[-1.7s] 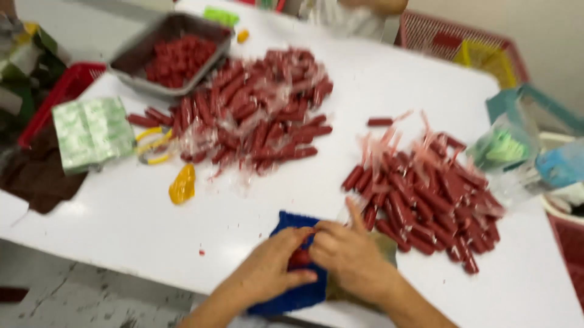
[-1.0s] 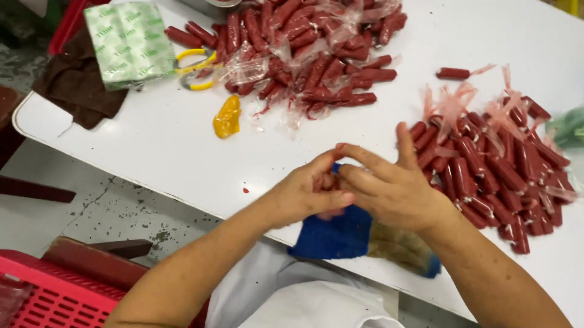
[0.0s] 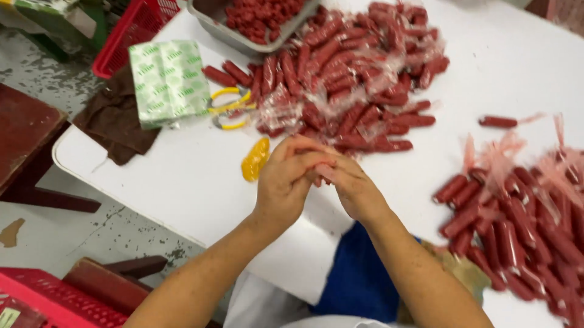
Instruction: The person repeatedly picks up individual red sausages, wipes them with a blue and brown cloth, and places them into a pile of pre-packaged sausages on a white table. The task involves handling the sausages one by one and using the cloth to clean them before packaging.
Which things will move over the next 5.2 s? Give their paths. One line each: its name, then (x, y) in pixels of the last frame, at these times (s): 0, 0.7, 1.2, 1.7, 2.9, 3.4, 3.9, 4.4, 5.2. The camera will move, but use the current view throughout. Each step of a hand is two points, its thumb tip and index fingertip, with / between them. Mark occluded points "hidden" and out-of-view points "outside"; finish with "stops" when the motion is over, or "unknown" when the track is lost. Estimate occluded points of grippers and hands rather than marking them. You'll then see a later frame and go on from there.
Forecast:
yellow pricking tool: (255, 159) (255, 159) (255, 159) (255, 159) (410, 281) (421, 296) hidden hidden (386, 182)
red sausage in plastic casing: (320, 175) (371, 300) outside (384, 265) (400, 307) (395, 309) (394, 307) (393, 304) (432, 292)
left hand: (315, 161)/(326, 158) (333, 276)/(352, 284) outside (402, 299)/(403, 316) (403, 271)/(414, 282) (413, 287)/(411, 289) (420, 319)/(421, 323) (411, 285)/(420, 284) outside/(455, 310)
right hand: (324, 173)/(312, 177) (371, 298)/(371, 292) outside (418, 296)/(409, 303) outside outside outside outside (447, 320)/(438, 320)

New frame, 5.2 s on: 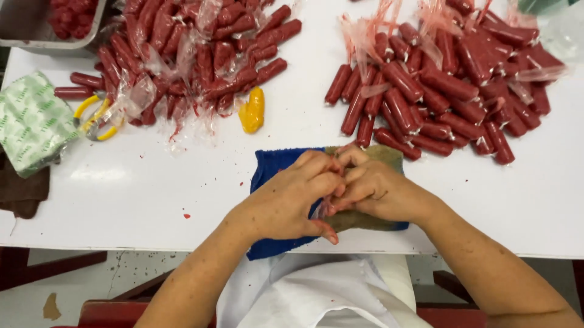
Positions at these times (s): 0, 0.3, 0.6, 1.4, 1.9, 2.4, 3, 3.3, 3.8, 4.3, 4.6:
red sausage in plastic casing: (332, 190) (327, 189) (317, 184) (328, 190) (416, 48) (416, 48) (416, 48) (416, 48) hidden hidden hidden
red sausage in plastic casing: (270, 70) (270, 70) (270, 70) (270, 70) (277, 60) (299, 183) (288, 200) (276, 206) (219, 180) (144, 181) (147, 130)
left hand: (335, 243)/(337, 196) (333, 220)/(324, 197) (323, 211)/(318, 194) (295, 150)/(305, 149) (284, 69)/(276, 58) (284, 207)/(278, 172) (300, 205)/(281, 216) (293, 218)/(294, 192) (238, 191)/(229, 137) (146, 177)/(160, 182) (113, 118)/(129, 111)
right hand: (338, 209)/(330, 212) (332, 209)/(322, 207) (324, 193)/(317, 187) (320, 166)/(314, 183) (339, 187)/(319, 170) (354, 117)/(331, 126) (318, 190)/(302, 183) (292, 199)/(281, 204) (242, 165)/(240, 174) outside (159, 132)/(157, 140)

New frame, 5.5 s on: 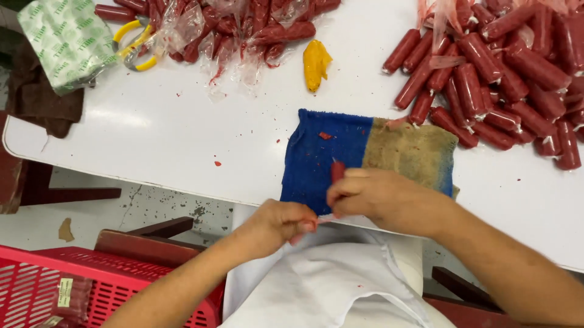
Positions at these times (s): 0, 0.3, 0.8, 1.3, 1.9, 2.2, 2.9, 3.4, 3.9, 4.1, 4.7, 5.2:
red sausage in plastic casing: (338, 178) (325, 185) (347, 174) (358, 166) (409, 127) hidden hidden hidden hidden hidden hidden hidden
red sausage in plastic casing: outside outside outside outside outside outside (339, 173) (321, 186) (313, 186) (306, 193) (197, 156) (146, 109)
left hand: (312, 225)/(316, 227) (351, 197)/(356, 203) (354, 187)/(351, 171) (334, 189)/(316, 156) (383, 61)/(394, 57) outside (333, 185)/(342, 138) (346, 191)/(318, 197) (342, 198)/(333, 168) (313, 201)/(320, 195) (222, 154)/(236, 117) (180, 118)/(184, 105)
right hand: (342, 207)/(333, 215) (358, 178)/(358, 175) (357, 181)/(351, 186) (335, 165)/(343, 137) (409, 93)/(394, 99) (485, 37)/outside (406, 98)/(381, 106) (353, 188)/(332, 159) (333, 170)/(336, 179) (324, 176)/(329, 177) (258, 83)/(265, 95) outside

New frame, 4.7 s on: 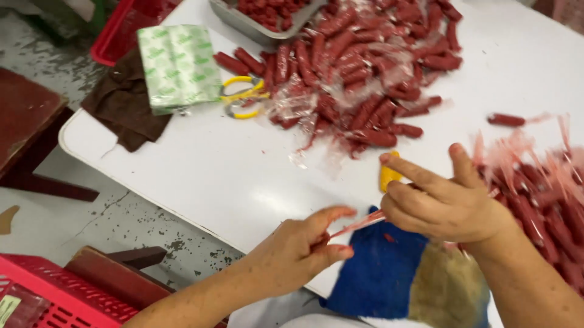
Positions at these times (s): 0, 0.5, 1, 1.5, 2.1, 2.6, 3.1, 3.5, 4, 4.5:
red sausage in plastic casing: (318, 242) (285, 180) (402, 229) (430, 274) (425, 260) (447, 304) (441, 287) (453, 303) (560, 171) hidden
red sausage in plastic casing: (405, 130) (405, 130) (405, 130) (405, 130) (405, 130) (405, 130) (405, 130) (405, 130) (439, 127) (420, 265)
left hand: (347, 251)/(353, 213) (300, 197)/(310, 187) (403, 218)/(407, 218) (382, 310)/(392, 318) (423, 286)/(426, 296) outside/(431, 291) (416, 283)/(406, 238) (441, 225)/(442, 224) (431, 136)/(431, 127) (414, 271)/(410, 230)
right hand: (389, 196)/(388, 206) (294, 31)/(256, 1) (411, 240)/(382, 233) (387, 300)/(378, 298) (434, 272)/(428, 274) (437, 309)/(433, 310) (410, 277)/(434, 266) (441, 273)/(424, 278) (427, 286)/(414, 256) (489, 233)/(465, 240)

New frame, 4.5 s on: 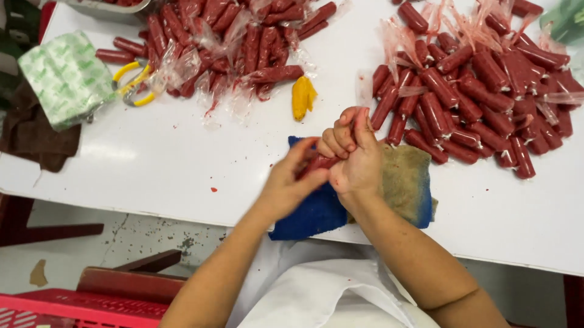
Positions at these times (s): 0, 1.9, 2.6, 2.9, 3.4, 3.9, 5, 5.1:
red sausage in plastic casing: (318, 165) (198, 155) (338, 152) (368, 190) (338, 233) (344, 206) (424, 103) hidden
left hand: (325, 173)/(317, 139) (217, 154)/(219, 151) (330, 145)/(330, 146) (230, 162)/(287, 168) (336, 217)/(344, 217) (349, 197)/(341, 195) (342, 57)/(341, 27) (310, 19)/outside
right hand: (364, 109)/(345, 125) outside (348, 159)/(347, 169) (346, 198)/(346, 191) (360, 217)/(360, 214) (356, 205)/(347, 209) (413, 90)/(410, 83) (445, 61)/(461, 35)

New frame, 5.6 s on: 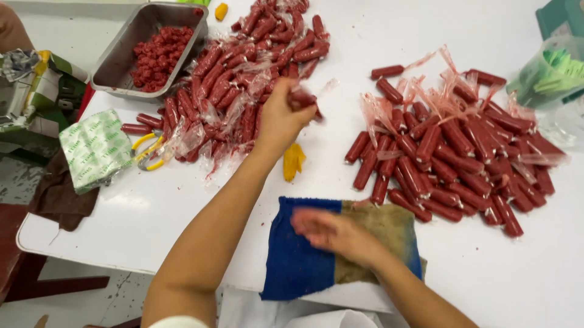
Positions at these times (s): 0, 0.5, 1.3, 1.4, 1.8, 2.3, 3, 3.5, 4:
red sausage in plastic casing: (306, 102) (322, 219) (274, 213) (272, 213) (247, 210) (198, 242) (274, 201) (312, 214) (327, 198)
left hand: (319, 108)/(305, 87) (321, 234)/(320, 220) (299, 252)/(288, 250) (298, 252)/(287, 251) (229, 241)/(237, 182) (167, 236)/(180, 238) (230, 170)/(238, 173) (297, 207)/(306, 197) (315, 185)/(321, 187)
right hand: (310, 240)/(299, 214) (344, 194)/(346, 165) (288, 239)/(281, 240) (286, 237)/(278, 240) (239, 212)/(238, 212) unknown

